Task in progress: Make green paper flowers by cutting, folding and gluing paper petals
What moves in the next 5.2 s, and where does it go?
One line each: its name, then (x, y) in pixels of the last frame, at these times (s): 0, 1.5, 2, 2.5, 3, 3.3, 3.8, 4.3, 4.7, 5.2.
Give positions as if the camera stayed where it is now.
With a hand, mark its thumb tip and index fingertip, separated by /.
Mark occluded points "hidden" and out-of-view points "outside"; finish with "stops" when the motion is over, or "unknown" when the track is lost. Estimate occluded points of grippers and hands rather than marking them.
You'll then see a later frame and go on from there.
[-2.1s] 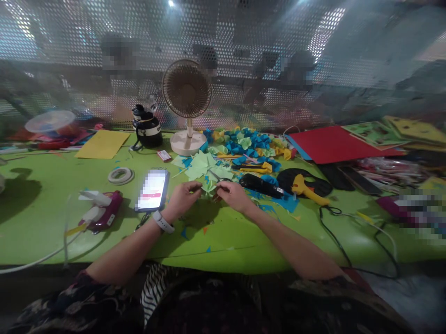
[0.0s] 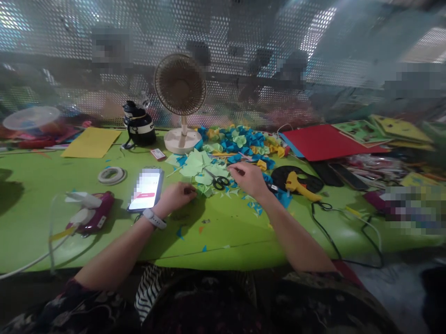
thin green paper strip: (172, 173) (172, 173) (172, 173) (172, 173) (175, 168) (192, 174) (203, 190) (205, 194) (211, 191) (212, 204)
left hand: (195, 194)/(197, 193) (196, 190)/(189, 195) (204, 197)/(196, 205) (203, 197)/(198, 206) (204, 197)/(197, 206) (193, 177)/(193, 179) (199, 198)/(204, 195) (206, 201)/(204, 202) (205, 199)/(207, 203) (207, 207)/(208, 212)
right hand: (231, 168)/(226, 170) (259, 153)/(255, 154) (198, 165)/(197, 166) (182, 168)/(180, 167) (181, 165)/(181, 165) (195, 167)/(195, 169) (211, 192)/(202, 182) (212, 195)/(202, 188) (221, 186)/(213, 181) (216, 202)/(213, 205)

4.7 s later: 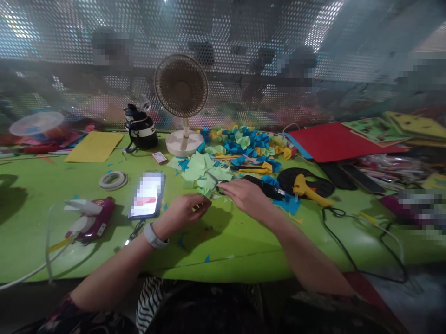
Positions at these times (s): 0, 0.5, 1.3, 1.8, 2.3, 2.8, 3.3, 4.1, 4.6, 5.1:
thin green paper strip: (214, 198) (215, 212) (210, 199) (209, 201) (210, 198) (214, 202) (213, 194) (216, 195) (214, 197) (231, 238)
left hand: (208, 206)/(210, 209) (209, 215)/(211, 220) (208, 196)/(209, 200) (210, 198)/(209, 200) (209, 196)/(206, 201) (215, 208)/(214, 208) (212, 195)/(212, 207) (214, 204)/(212, 206) (214, 202)/(211, 209) (222, 240)/(217, 245)
right hand: (224, 191)/(215, 186) (219, 209)/(216, 212) (209, 206)/(213, 209) (208, 207)/(210, 210) (214, 202)/(215, 204) (213, 196)/(218, 202) (216, 189)/(222, 196) (219, 185)/(224, 192) (216, 189)/(220, 196) (258, 163)/(259, 167)

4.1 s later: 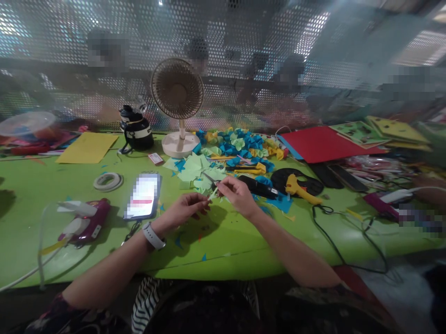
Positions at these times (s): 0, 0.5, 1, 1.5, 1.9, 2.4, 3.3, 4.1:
thin green paper strip: (212, 194) (210, 196) (227, 235) (225, 258) (193, 187) (197, 192) (207, 191) (210, 197)
black stapler: (259, 187) (259, 187) (259, 187) (252, 185) (278, 164) (253, 198) stops
dark blue pen: hidden hidden hidden hidden hidden hidden (220, 190) (216, 199)
left hand: (211, 203)/(208, 206) (210, 201)/(207, 209) (218, 237)/(214, 243) (216, 259)/(212, 265) (192, 183)/(192, 185) (196, 184)/(196, 188) (205, 191)/(206, 193) (207, 198)/(207, 200)
right hand: (215, 184)/(219, 191) (212, 189)/(216, 195) (252, 163)/(253, 167) (255, 189)/(255, 185) (281, 166)/(280, 160) (259, 184)/(260, 185) (213, 191)/(220, 201) (212, 199)/(222, 209)

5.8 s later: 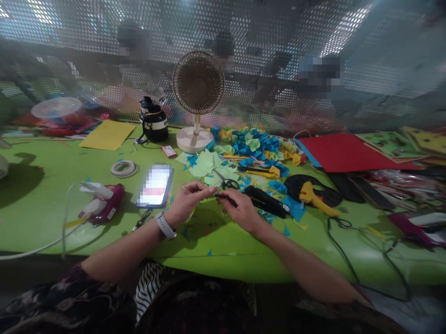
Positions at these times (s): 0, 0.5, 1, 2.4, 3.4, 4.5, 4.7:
left hand: (216, 190)/(209, 194) (215, 189)/(210, 194) (215, 190)/(212, 192) (215, 192)/(212, 192) (216, 193)/(213, 193) (216, 194)/(214, 200) (216, 197)/(214, 201)
right hand: (219, 199)/(215, 198) (217, 202)/(215, 196) (219, 200)/(215, 202) (220, 199)/(215, 198) (218, 202)/(215, 197) (226, 202)/(219, 201) (221, 208)/(219, 207)

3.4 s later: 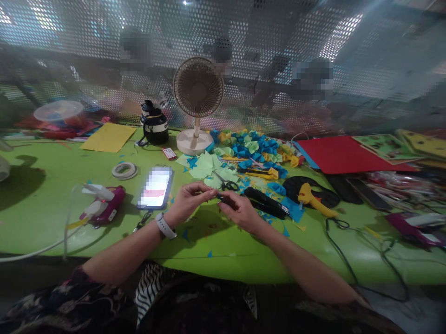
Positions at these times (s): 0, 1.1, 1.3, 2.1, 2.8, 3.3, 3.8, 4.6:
dark blue pen: (228, 199) (231, 198) (232, 200) (240, 192) (239, 196) (235, 199) (234, 201) (233, 202)
left hand: (216, 194)/(213, 195) (216, 196)/(214, 201) (216, 198)/(214, 203) (222, 200)/(222, 199) (216, 189)/(215, 187) (217, 192)/(216, 190) (216, 194)/(214, 194) (218, 194)/(215, 195)
right hand: (218, 203)/(215, 199) (226, 203)/(218, 203) (221, 209)/(219, 209) (226, 192)/(226, 196) (229, 191)/(228, 197) (225, 195)/(223, 200) (224, 196)/(222, 202) (221, 200)/(228, 211)

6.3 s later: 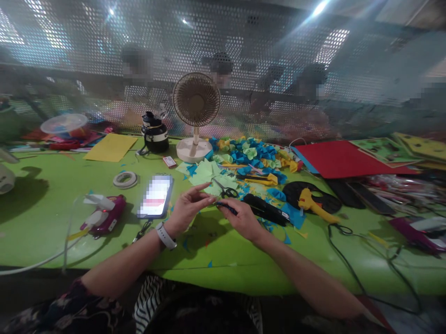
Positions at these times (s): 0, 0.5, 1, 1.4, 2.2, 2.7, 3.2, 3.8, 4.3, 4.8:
thin green paper strip: (215, 201) (216, 202) (216, 202) (215, 201) (215, 202) (216, 202) (219, 201) (216, 200) (202, 184) (211, 192)
dark blue pen: (229, 208) (231, 208) (230, 207) (228, 210) (227, 208) (227, 208) (228, 206) (229, 205) (228, 207) (224, 236)
left hand: (215, 199)/(212, 183) (214, 199)/(213, 187) (216, 200)/(215, 198) (214, 199)/(211, 199) (215, 200)/(212, 200) (217, 201)/(211, 203) (217, 202)/(216, 200) (215, 201)/(212, 201) (200, 183)/(199, 183) (211, 193)/(210, 193)

